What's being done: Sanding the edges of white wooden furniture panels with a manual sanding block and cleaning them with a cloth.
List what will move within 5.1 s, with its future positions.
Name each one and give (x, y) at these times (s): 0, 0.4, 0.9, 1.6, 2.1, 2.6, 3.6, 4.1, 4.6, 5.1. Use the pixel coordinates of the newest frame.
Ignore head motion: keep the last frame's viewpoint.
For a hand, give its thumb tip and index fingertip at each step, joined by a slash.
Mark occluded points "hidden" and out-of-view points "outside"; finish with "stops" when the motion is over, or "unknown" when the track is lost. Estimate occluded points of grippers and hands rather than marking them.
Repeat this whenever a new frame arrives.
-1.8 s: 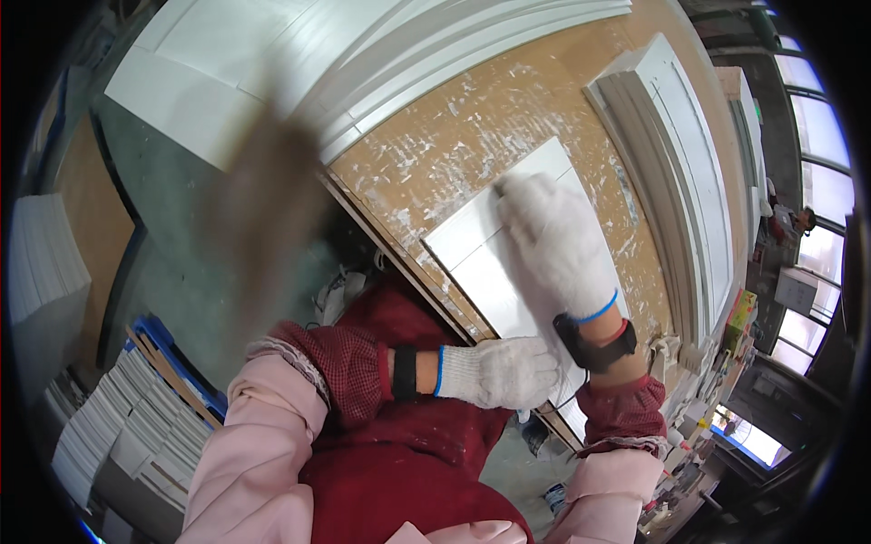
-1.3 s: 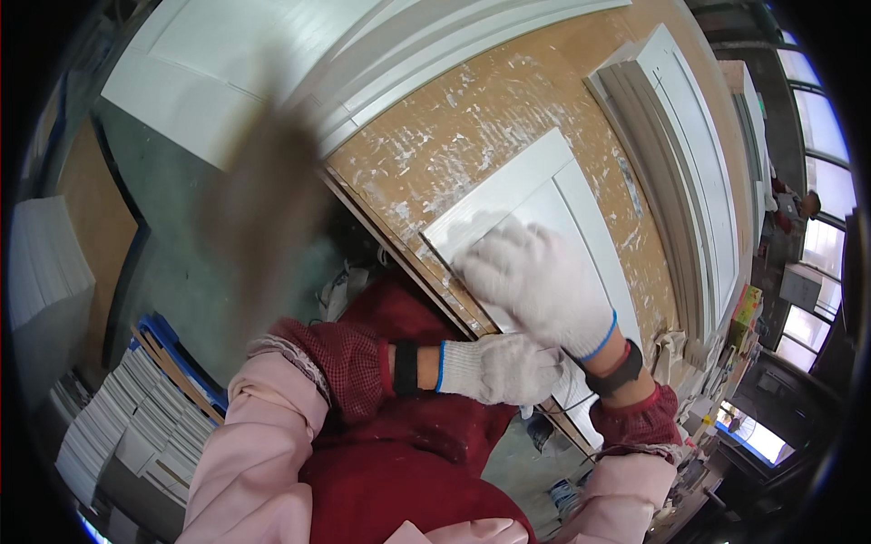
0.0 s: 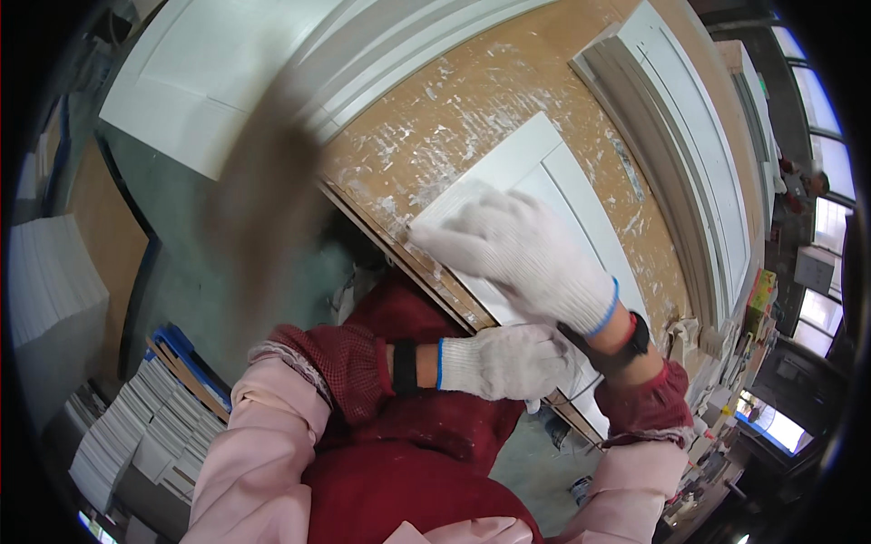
white wooden panel with two holes: (544, 279) (541, 277) (566, 294) (574, 319) (566, 319) (575, 327) (547, 294) (554, 288) (577, 323) (555, 312)
small blue and white filler stick: (532, 405) (531, 405) (496, 400) (466, 338) (442, 290) (491, 349) (510, 371) (515, 377) (509, 365) (496, 372)
thin metal scraper blade: hidden hidden (627, 289) (582, 399) (587, 413) (600, 442) (604, 310) (589, 206) (621, 248) (645, 284)
left hand: (532, 397)/(536, 374) (534, 392)/(541, 372) (503, 384)/(509, 369) (455, 267)/(459, 264) (468, 277)/(467, 276) (503, 336)/(505, 335) (514, 353)/(518, 349) (516, 358)/(525, 350) (516, 360)/(517, 351) (507, 382)/(509, 372)
right hand: (468, 273)/(431, 245) (436, 240)/(423, 228) (625, 311)/(632, 288) (585, 408)/(595, 401) (590, 424)/(602, 416) (598, 442)/(605, 439) (577, 222)/(580, 225) (598, 223)/(601, 216) (651, 406)/(656, 403) (662, 322)/(671, 306)

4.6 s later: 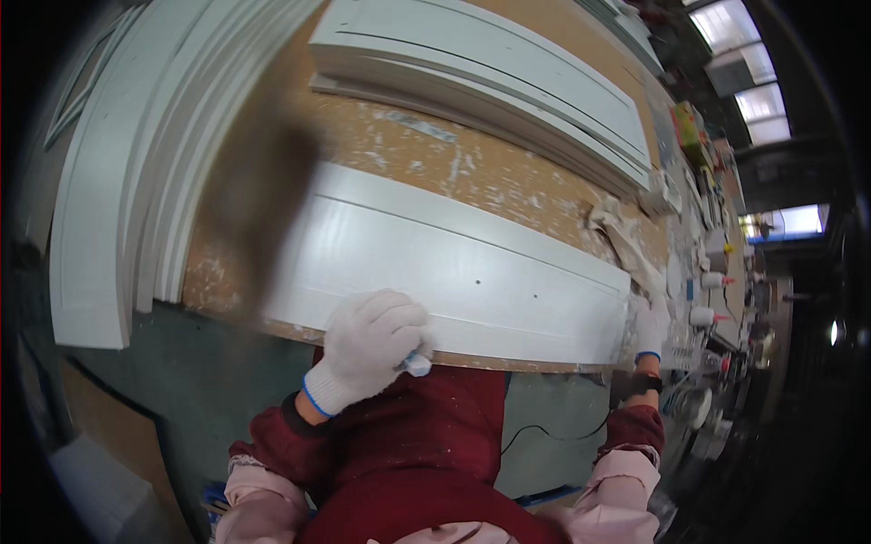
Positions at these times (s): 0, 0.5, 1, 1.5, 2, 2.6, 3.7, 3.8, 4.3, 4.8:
white wooden panel with two holes: (486, 282) (466, 284) (450, 297) (450, 297) (453, 298) (447, 302) stops
small blue and white filler stick: (415, 363) (410, 375) (496, 352) (542, 383) (630, 263) (623, 308) (681, 314) (677, 307) (671, 311) (681, 313)
thin metal scraper blade: (492, 187) (543, 199) (515, 204) (515, 204) (515, 204) (515, 204) hidden hidden hidden hidden
cream cleaning cloth: (622, 239) (622, 239) (622, 239) (622, 239) (611, 230) (600, 214) stops
left hand: (422, 355)/(412, 348) (435, 376)/(421, 369) (515, 377)/(512, 333) (544, 408)/(557, 336) (508, 381)/(544, 339) (501, 374)/(536, 334) (505, 381)/(533, 342) stops
right hand: (638, 298)/(644, 291) (569, 222)/(568, 202) (512, 381)/(521, 341) (531, 385)/(547, 359) (624, 271)/(625, 262) (620, 312)/(624, 296) (680, 311)/(687, 304) (676, 305)/(682, 301) (668, 309)/(673, 304) (679, 309)/(685, 307)

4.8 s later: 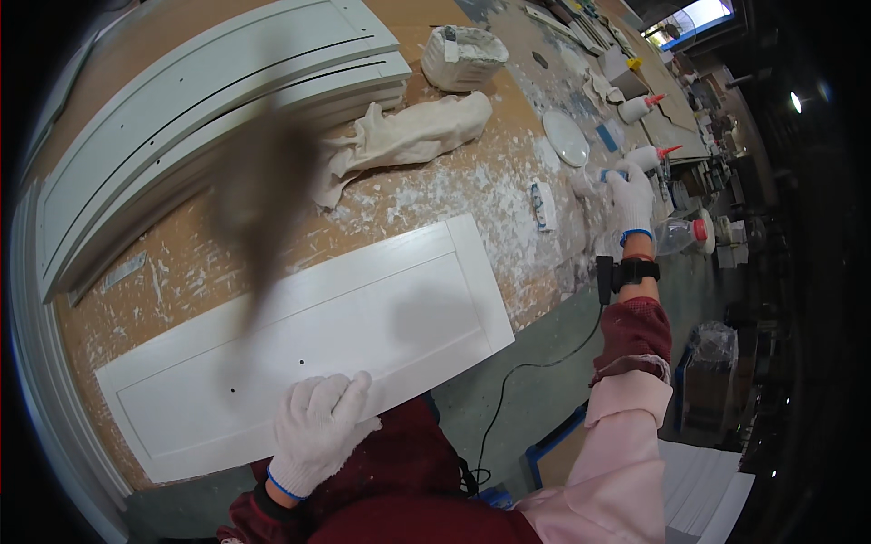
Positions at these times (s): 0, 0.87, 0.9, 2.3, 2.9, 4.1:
small blue and white filler stick: (614, 175) (569, 182) (566, 182) (474, 191) (459, 198) (541, 260)
right hand: (608, 173)/(615, 165) (557, 182)/(560, 168) (558, 181)/(561, 166) (464, 197)/(461, 179) (448, 210)/(441, 188) (532, 258)/(536, 238)

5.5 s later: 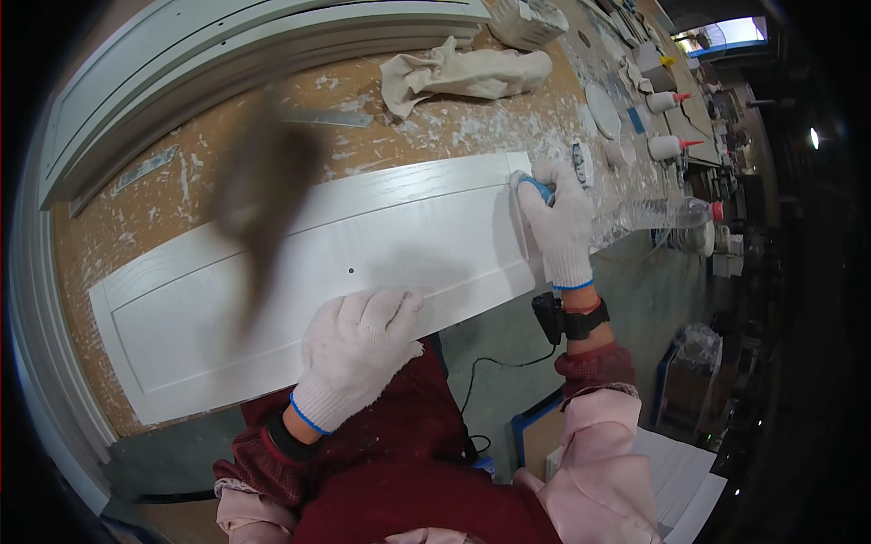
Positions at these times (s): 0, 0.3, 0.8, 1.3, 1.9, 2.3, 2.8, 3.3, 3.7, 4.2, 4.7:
small blue and white filler stick: (535, 188) (551, 196) (562, 261) (547, 254) (579, 287) (565, 286) (567, 286) (572, 282) (549, 297) (555, 244) (546, 233)
right hand: (520, 183)/(533, 174) (542, 196)/(547, 184) (555, 263)/(559, 245) (536, 255)/(543, 234) (573, 286)/(578, 272) (556, 286)/(566, 273) (558, 286)/(572, 273) (568, 282)/(574, 270) (541, 295)/(549, 281) (544, 243)/(550, 225) (532, 233)/(540, 214)

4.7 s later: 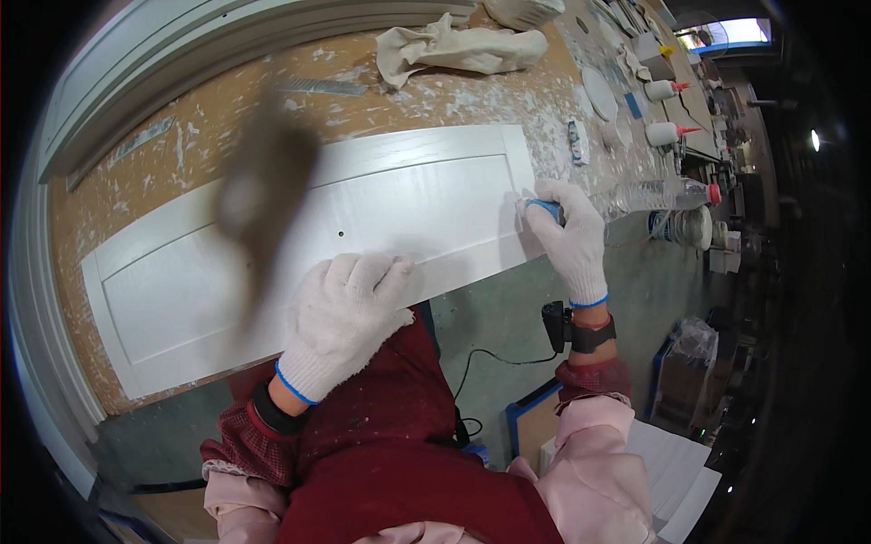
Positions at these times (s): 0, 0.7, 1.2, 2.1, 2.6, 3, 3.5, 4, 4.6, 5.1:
white wooden panel with two holes: (320, 242) (315, 246) (308, 254) (222, 274) (201, 283) (215, 280) (234, 251) (254, 227) (268, 215) (261, 219)
small blue and white filler stick: (542, 208) (538, 194) (501, 144) (222, 181) (128, 225) (103, 291) (126, 381) (129, 383) stops
left hand: (395, 318)/(403, 264) (348, 341)/(349, 290) (253, 376)/(212, 337) (274, 358)/(236, 330) (263, 361)/(243, 333) (298, 358)/(280, 323) (328, 343)/(316, 325) (355, 325)/(352, 299) (367, 315)/(366, 296) (363, 323)/(355, 296)
right hand: (527, 207)/(536, 189) (529, 196)/(533, 176) (486, 148)/(488, 126) (216, 204)/(208, 169) (120, 245)/(124, 205) (100, 313)/(98, 272) (140, 392)/(111, 375) (142, 389)/(116, 384) (149, 388)/(122, 387) (148, 378)/(121, 381)

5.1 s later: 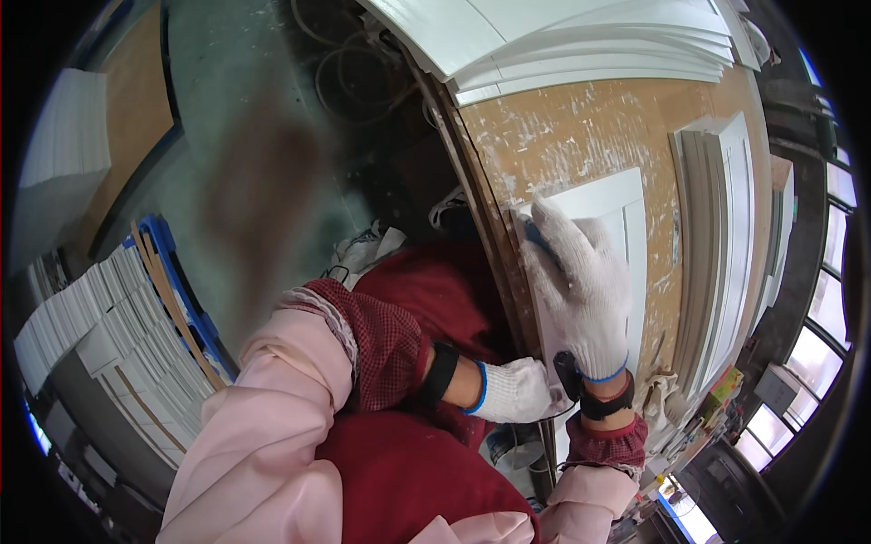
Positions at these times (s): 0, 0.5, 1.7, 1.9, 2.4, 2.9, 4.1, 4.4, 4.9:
white wooden panel with two holes: (591, 322) (589, 323) (585, 324) (579, 323) (574, 321) (581, 322) (582, 319) (583, 317) (580, 303)
small blue and white filler stick: (538, 235) (536, 251) (559, 197) (603, 237) (582, 256) (587, 255) (617, 265) (654, 271) (664, 210)
left hand: (526, 404)/(547, 398) (538, 409)/(541, 401) (521, 408)/(540, 396) (521, 424)/(524, 413) (533, 404)/(533, 399) (545, 407)/(558, 404) (559, 389)/(573, 388) (541, 385)/(551, 373) (549, 380)/(556, 373)
right hand: (535, 256)/(539, 210) (526, 268)/(533, 222) (534, 214)/(553, 166) (586, 246)/(610, 209) (567, 267)/(595, 239) (559, 260)/(582, 243) (600, 272)/(616, 253) (643, 276)/(657, 258) (656, 210)/(667, 193)

